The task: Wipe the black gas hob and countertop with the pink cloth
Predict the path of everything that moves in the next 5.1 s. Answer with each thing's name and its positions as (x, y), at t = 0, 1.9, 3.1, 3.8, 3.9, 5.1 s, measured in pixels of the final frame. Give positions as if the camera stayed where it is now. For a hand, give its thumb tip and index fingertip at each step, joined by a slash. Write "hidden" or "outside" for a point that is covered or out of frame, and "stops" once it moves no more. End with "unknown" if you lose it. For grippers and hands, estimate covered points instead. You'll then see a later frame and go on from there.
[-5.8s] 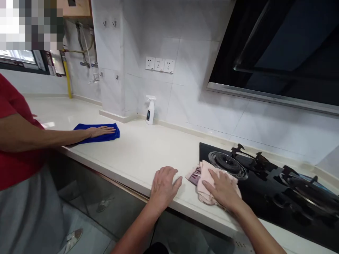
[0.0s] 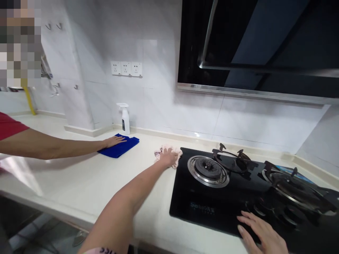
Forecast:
pink cloth: (168, 156) (124, 167) (68, 202) (166, 244) (169, 241) (113, 228)
left hand: (178, 156)/(178, 155) (140, 165)/(139, 159) (83, 201)/(90, 189) outside/(177, 242) outside/(182, 244) (121, 245)/(121, 217)

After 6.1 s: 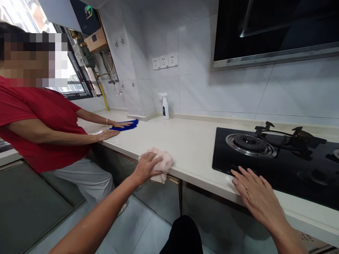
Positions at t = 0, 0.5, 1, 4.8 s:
pink cloth: (158, 164) (147, 160) (196, 178) outside
left hand: (163, 172)/(163, 160) (153, 168)/(153, 155) (204, 193)/(204, 173) (189, 155)/(187, 151)
right hand: (240, 190)/(232, 174) (236, 188)/(230, 173) (237, 183)/(232, 170) outside

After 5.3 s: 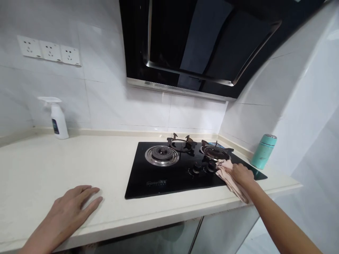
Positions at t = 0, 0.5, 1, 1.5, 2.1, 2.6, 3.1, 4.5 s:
pink cloth: (232, 178) (211, 162) (192, 159) (170, 171) (180, 184) (217, 188) (215, 175) (201, 169)
right hand: (223, 167)/(230, 169) (202, 156)/(204, 155) (185, 162)/(187, 159) (157, 181)/(162, 176) (173, 187)/(177, 177) (218, 183)/(215, 171) (213, 176)/(206, 168) (202, 167)/(206, 160)

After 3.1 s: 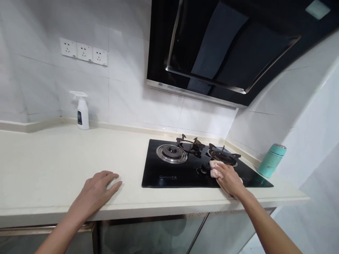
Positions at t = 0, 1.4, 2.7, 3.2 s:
pink cloth: (222, 176) (208, 169) hidden (194, 157)
right hand: (220, 177)/(213, 169) (210, 167)/(214, 162) unknown

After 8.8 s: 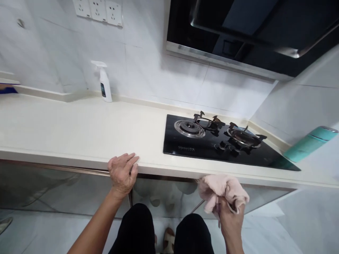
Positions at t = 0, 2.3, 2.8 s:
pink cloth: (222, 193) (246, 206) hidden
right hand: (220, 193)/(226, 190) (257, 207)/(260, 203) unknown

